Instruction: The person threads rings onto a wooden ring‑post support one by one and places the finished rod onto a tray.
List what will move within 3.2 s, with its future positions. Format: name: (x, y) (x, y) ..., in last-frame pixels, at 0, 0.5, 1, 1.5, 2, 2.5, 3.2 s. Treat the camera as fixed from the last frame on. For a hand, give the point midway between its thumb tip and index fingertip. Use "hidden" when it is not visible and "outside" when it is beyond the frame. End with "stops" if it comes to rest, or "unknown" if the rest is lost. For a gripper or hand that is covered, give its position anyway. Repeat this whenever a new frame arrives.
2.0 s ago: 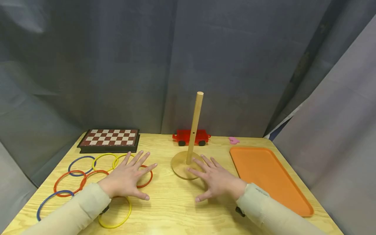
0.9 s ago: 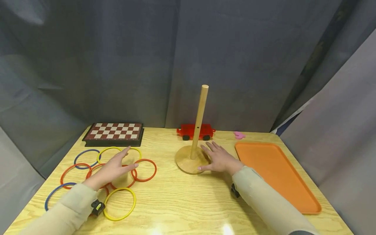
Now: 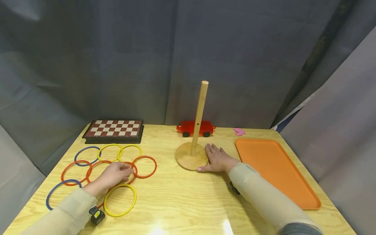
red plastic ring: (144, 166) (144, 166) (146, 167) (145, 167) (144, 167) (141, 165) (151, 128)
left hand: (139, 167) (140, 169) (141, 168) (140, 166) (141, 166) (138, 164) (145, 131)

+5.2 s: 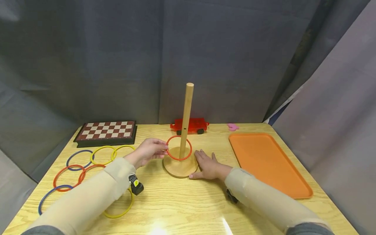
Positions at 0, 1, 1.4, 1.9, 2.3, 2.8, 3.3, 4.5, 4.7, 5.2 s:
wooden ring post with round base: (184, 137) (176, 139) (173, 140) (178, 142) (178, 142) (178, 142) (178, 141) hidden hidden (178, 141)
red plastic ring: (179, 148) (171, 160) (175, 162) stops
yellow plastic ring: (117, 202) (117, 202) (117, 202) (117, 202) (117, 202) (117, 202) (117, 202) (114, 187) (116, 169) (130, 128)
left hand: (174, 146) (165, 157) (163, 158) (166, 159) (145, 146) (113, 169) (109, 188) (111, 181) (111, 165) (123, 128)

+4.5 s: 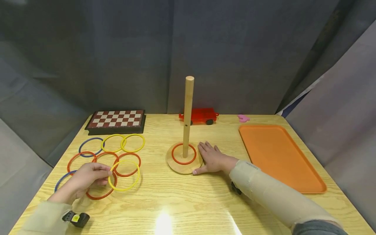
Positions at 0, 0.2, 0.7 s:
yellow plastic ring: (124, 176) (125, 159) (139, 118)
left hand: (120, 170) (121, 154) (132, 118)

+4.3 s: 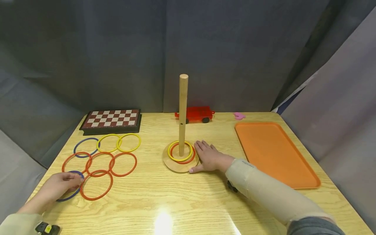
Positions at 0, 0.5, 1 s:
red plastic ring: (96, 185) (92, 182) (103, 149)
left hand: (92, 177) (91, 178) (98, 148)

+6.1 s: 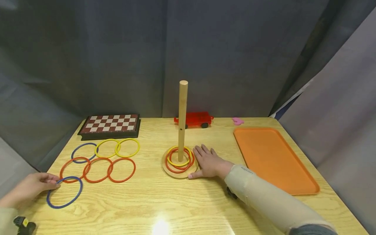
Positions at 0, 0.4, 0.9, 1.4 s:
blue plastic ring: (65, 192) (63, 190) (95, 142) (124, 103)
left hand: (70, 180) (66, 183) (88, 140) (117, 103)

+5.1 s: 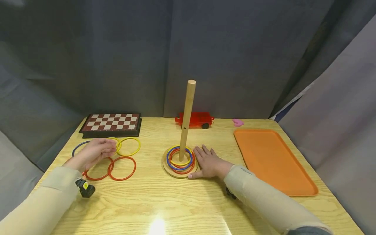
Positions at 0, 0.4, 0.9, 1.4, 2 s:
red plastic ring: (123, 168) (123, 168) (124, 169) (123, 163) (139, 133)
left hand: (124, 143) (117, 158) (120, 163) (120, 158) (133, 132)

